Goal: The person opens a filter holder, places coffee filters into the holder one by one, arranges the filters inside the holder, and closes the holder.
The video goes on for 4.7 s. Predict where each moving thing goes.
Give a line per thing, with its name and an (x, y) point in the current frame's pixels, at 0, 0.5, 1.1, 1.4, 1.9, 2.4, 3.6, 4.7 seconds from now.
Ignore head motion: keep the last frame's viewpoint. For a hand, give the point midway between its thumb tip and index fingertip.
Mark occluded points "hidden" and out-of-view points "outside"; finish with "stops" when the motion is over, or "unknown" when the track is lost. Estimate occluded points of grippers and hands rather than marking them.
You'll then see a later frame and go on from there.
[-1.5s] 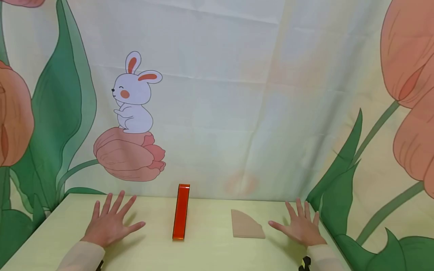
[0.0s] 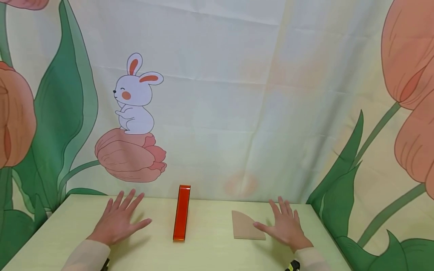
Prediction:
left hand: (151, 198) (158, 194) (169, 192) (173, 191) (179, 186) (184, 185) (189, 188) (184, 199)
right hand: (253, 202) (239, 201) (218, 205) (204, 206) (189, 208) (181, 208) (177, 210) (184, 217)

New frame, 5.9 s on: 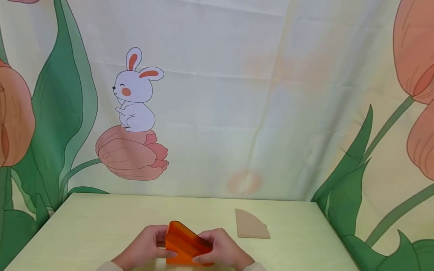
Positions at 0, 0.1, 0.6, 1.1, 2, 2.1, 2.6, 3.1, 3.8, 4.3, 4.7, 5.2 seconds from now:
right hand: (189, 237) (189, 238) (186, 239) (185, 240) (173, 221) (170, 220) (172, 221) (196, 215) (225, 222) (229, 224) (230, 225) (240, 203)

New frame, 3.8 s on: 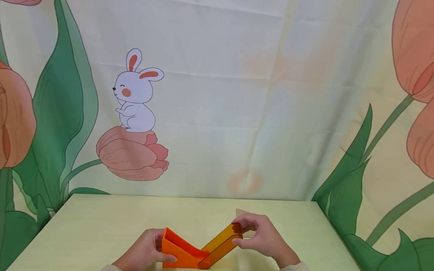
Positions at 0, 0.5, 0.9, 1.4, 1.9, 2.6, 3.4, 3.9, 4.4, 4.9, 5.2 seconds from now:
right hand: (225, 222) (230, 224) (230, 225) (240, 203) (243, 209) stops

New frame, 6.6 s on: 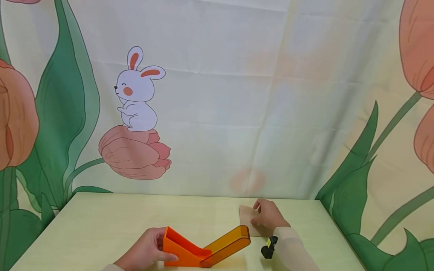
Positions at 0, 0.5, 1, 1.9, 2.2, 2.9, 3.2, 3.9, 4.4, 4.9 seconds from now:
brown paper coffee filter: (249, 221) (253, 221) (253, 221) (255, 218) (257, 218) (256, 211) (253, 208) (236, 207) (225, 210) (212, 217)
right hand: (244, 207) (245, 206) (244, 205) (246, 201) (248, 202) (249, 198) (246, 196) (233, 195) (223, 198) (212, 203)

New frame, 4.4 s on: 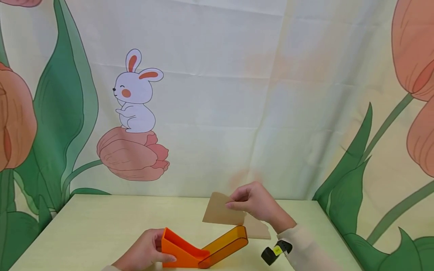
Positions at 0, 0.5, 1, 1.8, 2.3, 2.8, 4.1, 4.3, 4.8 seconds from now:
brown paper coffee filter: (222, 211) (210, 218) (201, 226) (190, 233) (186, 240) (184, 244) (179, 245) stops
right hand: (221, 198) (210, 204) (201, 212) (191, 216) (187, 225) (184, 231) (181, 238) (181, 236) (181, 232)

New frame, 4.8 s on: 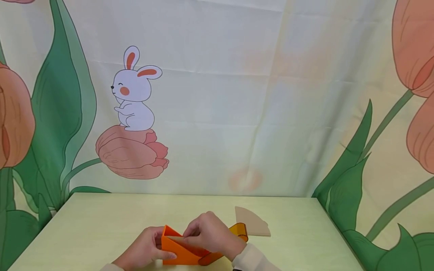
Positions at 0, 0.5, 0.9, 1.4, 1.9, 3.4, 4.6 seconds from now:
right hand: (181, 230) (182, 233) (183, 232) (190, 226) (213, 198) (241, 207) (242, 207)

